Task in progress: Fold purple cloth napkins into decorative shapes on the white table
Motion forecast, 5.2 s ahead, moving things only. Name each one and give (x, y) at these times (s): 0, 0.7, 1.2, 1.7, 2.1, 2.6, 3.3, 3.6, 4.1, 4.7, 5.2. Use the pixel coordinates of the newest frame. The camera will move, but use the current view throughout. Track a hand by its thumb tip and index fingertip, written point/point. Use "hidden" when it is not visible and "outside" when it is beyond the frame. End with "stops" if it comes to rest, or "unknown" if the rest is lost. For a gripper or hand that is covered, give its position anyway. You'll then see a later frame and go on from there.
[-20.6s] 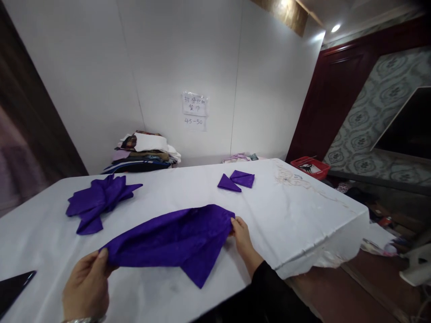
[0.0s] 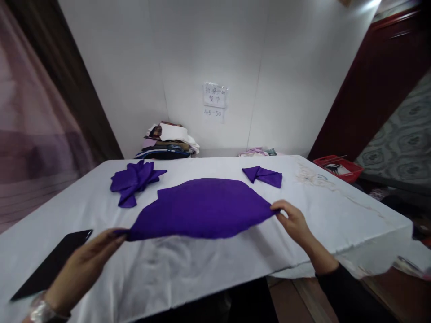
purple cloth napkin: (202, 210) (200, 239) (202, 235) (194, 223) (200, 220) (206, 219) (199, 220) (200, 219) (203, 219) (197, 219) (201, 217)
left hand: (128, 245)/(130, 238) (141, 304)/(147, 300) unknown
right hand: (277, 213)/(272, 210) (273, 255)/(274, 256) (257, 213)/(257, 213) (236, 190)/(234, 190) (245, 200)/(246, 195) (241, 198)/(240, 196) (245, 192)/(245, 185) (242, 201)/(240, 196) (240, 198)/(238, 194) (242, 193)/(241, 186) (242, 193)/(240, 188)

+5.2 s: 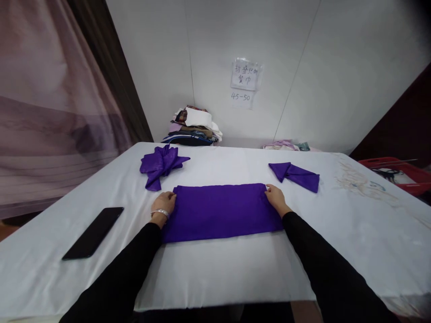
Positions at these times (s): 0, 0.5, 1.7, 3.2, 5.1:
purple cloth napkin: (221, 211) (223, 209) (225, 212) (226, 211) (211, 210)
left hand: (174, 194)/(174, 195) (215, 230)/(217, 214) (178, 210)/(174, 207) (174, 203)/(173, 201) (163, 211)/(162, 202)
right hand: (267, 192)/(265, 185) (211, 226)/(210, 210) (263, 225)/(262, 214) (264, 224)/(264, 213) (261, 215)/(264, 202)

